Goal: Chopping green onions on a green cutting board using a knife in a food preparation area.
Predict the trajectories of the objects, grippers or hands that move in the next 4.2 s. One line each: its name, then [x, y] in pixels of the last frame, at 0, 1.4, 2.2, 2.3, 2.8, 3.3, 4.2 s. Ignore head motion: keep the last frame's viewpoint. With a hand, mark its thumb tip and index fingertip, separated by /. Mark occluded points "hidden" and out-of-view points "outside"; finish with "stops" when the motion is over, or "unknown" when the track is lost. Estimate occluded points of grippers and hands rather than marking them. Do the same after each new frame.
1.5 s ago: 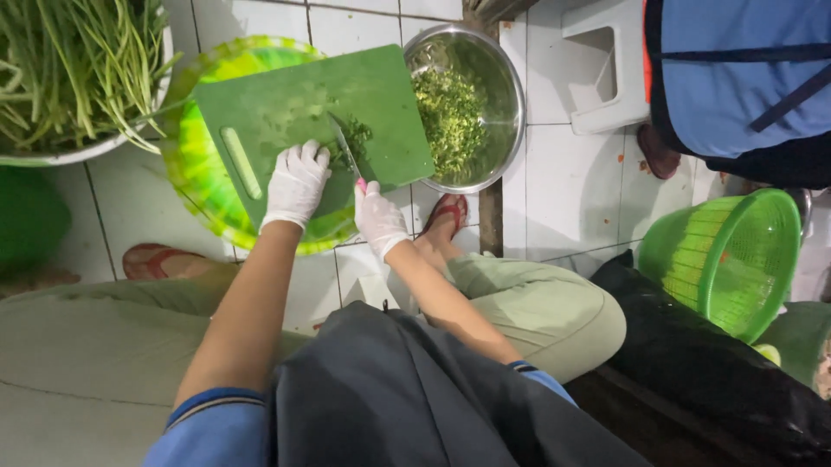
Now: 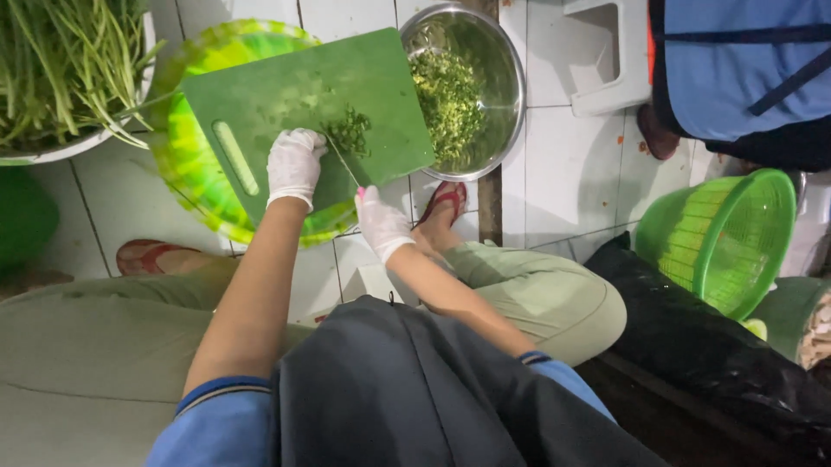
pink-handled knife: [347, 167] [362, 159] [357, 171] [347, 174] [341, 170] [342, 178] [355, 168]
left hand: [325, 150]/[324, 145] [313, 150]/[315, 154] [318, 152]/[310, 154] [318, 153]/[311, 154] [302, 156]/[304, 150] [308, 153]/[307, 147] [311, 156]/[302, 156]
right hand: [352, 200]/[365, 203] [367, 191]/[381, 194] [356, 200]/[370, 203] [352, 204]/[368, 206] [350, 194]/[362, 194] [349, 205]/[360, 207] [359, 201]/[377, 196]

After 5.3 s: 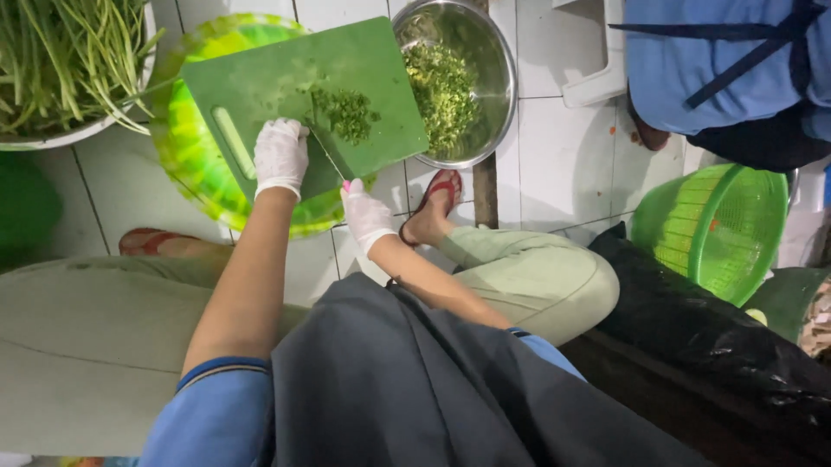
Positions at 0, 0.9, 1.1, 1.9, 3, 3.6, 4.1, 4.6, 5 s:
pink-handled knife: [332, 161] [373, 146] [361, 149] [343, 151] [319, 157] [314, 163] [287, 168] [447, 108] [304, 125]
small pile of chopped green onions: [345, 113] [339, 114] [341, 115] [342, 114] [342, 114] [342, 114] [342, 114] [455, 95] hidden
left hand: [302, 138]/[304, 136] [302, 132]/[312, 111] [304, 133]/[300, 126] [297, 134]/[295, 126] [285, 140]/[279, 131] [277, 132]/[269, 123] [242, 170]/[211, 165] [248, 171]/[225, 160] [248, 172]/[227, 161]
right hand: [341, 191]/[353, 195] [377, 174]/[392, 176] [362, 177]/[377, 179] [343, 178]/[359, 178] [328, 189]/[343, 189] [327, 194]/[341, 192] [302, 195]/[320, 190] [434, 145]/[436, 136] [316, 153]/[330, 157]

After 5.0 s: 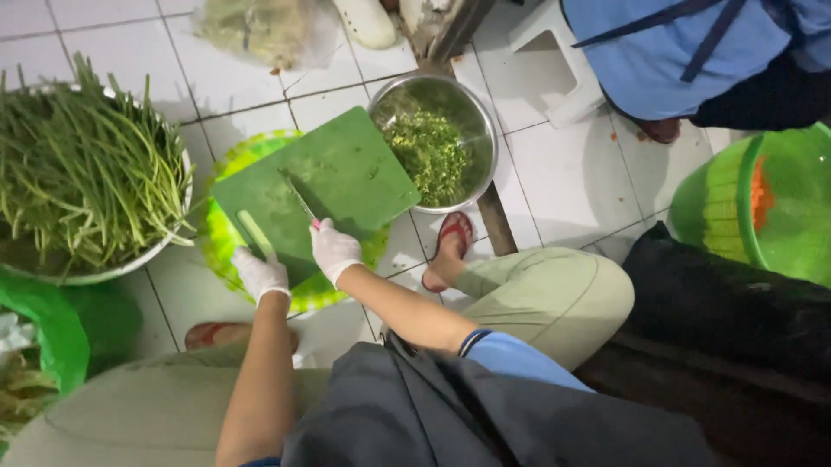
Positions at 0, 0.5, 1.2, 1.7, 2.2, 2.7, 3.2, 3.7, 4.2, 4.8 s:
pink-handled knife: [304, 204] [354, 204] [398, 174] [353, 185] [409, 188] [308, 247] [418, 156] [432, 150] [377, 197] [425, 175]
right hand: [316, 224]/[331, 224] [358, 238]/[360, 227] [399, 213]/[399, 208] [359, 210]/[374, 213] [411, 188]/[402, 199] [317, 268]/[330, 266] [414, 187]/[414, 189] [423, 171]/[430, 175] [384, 238]/[391, 215] [432, 181]/[429, 191]

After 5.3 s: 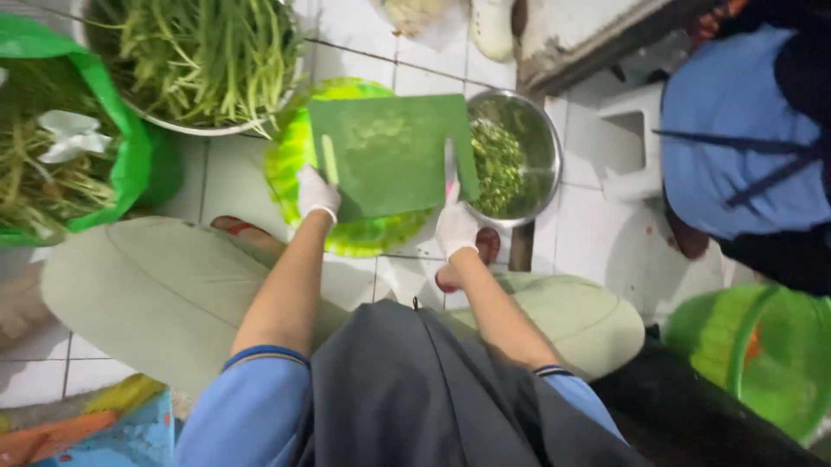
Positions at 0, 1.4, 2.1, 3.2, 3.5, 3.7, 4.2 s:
pink-handled knife: [451, 173] [426, 159] stops
green cutting board: [393, 154] [372, 160] stops
bunch of whole green onions: hidden hidden [183, 22] [363, 143] [360, 149] [354, 143] [353, 145]
single green onion stalk: hidden hidden hidden hidden hidden [375, 111] [489, 75]
left hand: [331, 186]/[312, 173] [240, 79]/[191, 25] [199, 45]/[178, 26] [369, 181]/[359, 167] [368, 183]/[358, 173] [361, 177]/[350, 168] [372, 173]/[323, 171]
right hand: [455, 214]/[467, 183] [422, 186]/[440, 161] [424, 189]/[442, 165] [438, 180]/[460, 163] [386, 150]/[390, 136] [386, 138]/[382, 133] [501, 126]/[501, 119]

